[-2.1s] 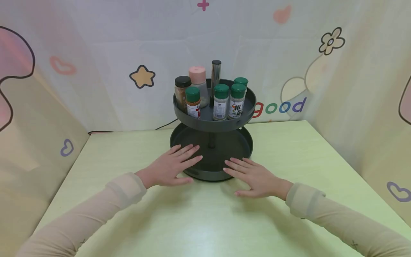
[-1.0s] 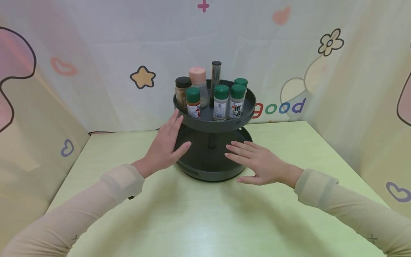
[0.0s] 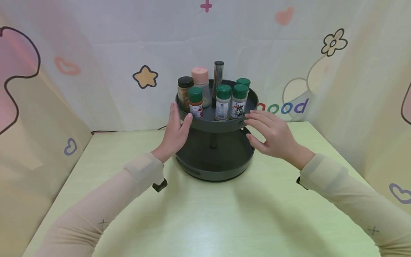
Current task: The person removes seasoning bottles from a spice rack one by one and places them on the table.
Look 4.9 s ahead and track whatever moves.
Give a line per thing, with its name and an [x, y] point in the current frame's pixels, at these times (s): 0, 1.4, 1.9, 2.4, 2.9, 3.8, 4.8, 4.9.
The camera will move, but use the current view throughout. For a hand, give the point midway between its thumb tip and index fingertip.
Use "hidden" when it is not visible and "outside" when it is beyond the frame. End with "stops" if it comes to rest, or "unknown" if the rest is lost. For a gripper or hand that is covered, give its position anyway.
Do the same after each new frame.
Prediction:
right hand: [245, 129] [249, 91] [247, 91] [241, 93] [240, 96] [241, 94] [248, 83] [249, 82]

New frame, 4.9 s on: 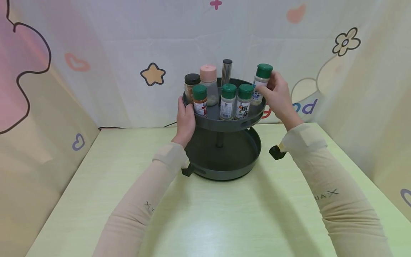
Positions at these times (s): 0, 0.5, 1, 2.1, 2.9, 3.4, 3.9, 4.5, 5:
green-capped seasoning bottle with blue and white label: [261, 84] [265, 84] [269, 87] [266, 98] [260, 110] [254, 121] [250, 129] [249, 137] [245, 147]
right hand: [257, 82] [262, 80] [266, 82] [263, 94] [258, 106] [254, 117] [250, 125] [248, 132] [244, 142]

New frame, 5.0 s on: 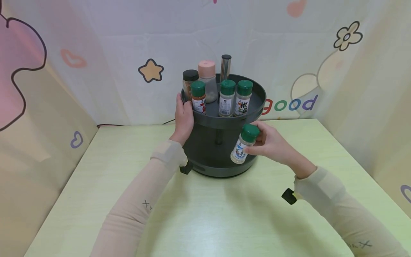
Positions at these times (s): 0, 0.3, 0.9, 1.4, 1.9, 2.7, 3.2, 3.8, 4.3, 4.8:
green-capped seasoning bottle with blue and white label: [244, 144] [242, 149] [238, 159] [236, 167] [234, 172] [230, 177] [229, 178] stops
right hand: [243, 139] [242, 144] [238, 154] [235, 161] [233, 167] [229, 172] [228, 173] stops

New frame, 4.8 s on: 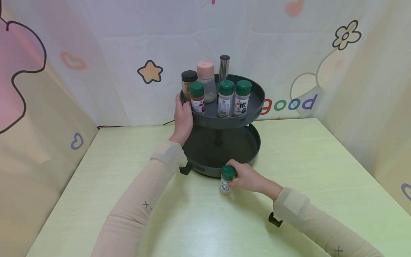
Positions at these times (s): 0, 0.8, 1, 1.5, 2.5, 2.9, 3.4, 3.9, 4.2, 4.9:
right hand: [225, 175] [225, 172] [225, 171] [227, 167] [233, 153] [235, 148] [237, 143] [241, 135] [243, 130] [250, 116]

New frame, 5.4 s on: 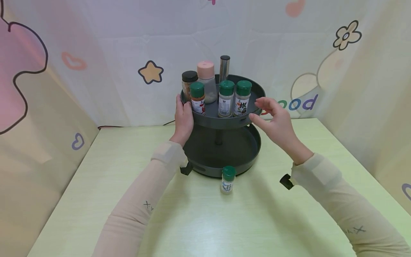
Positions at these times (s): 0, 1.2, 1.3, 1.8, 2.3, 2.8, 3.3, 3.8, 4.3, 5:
right hand: [252, 109] [247, 100] [247, 101] [243, 100] [241, 100] [240, 101] [240, 102] [240, 102] [241, 100] [243, 96]

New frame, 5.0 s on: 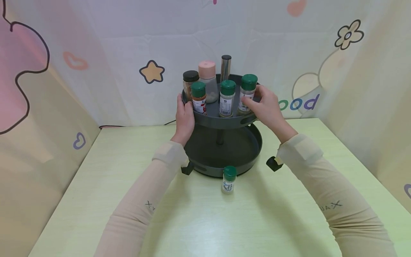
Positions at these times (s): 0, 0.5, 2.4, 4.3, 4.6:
green-capped seasoning bottle with black lettering: [247, 94] [249, 91] [257, 92] [265, 107] [264, 112]
right hand: [244, 96] [246, 93] [253, 92] [260, 107] [260, 111]

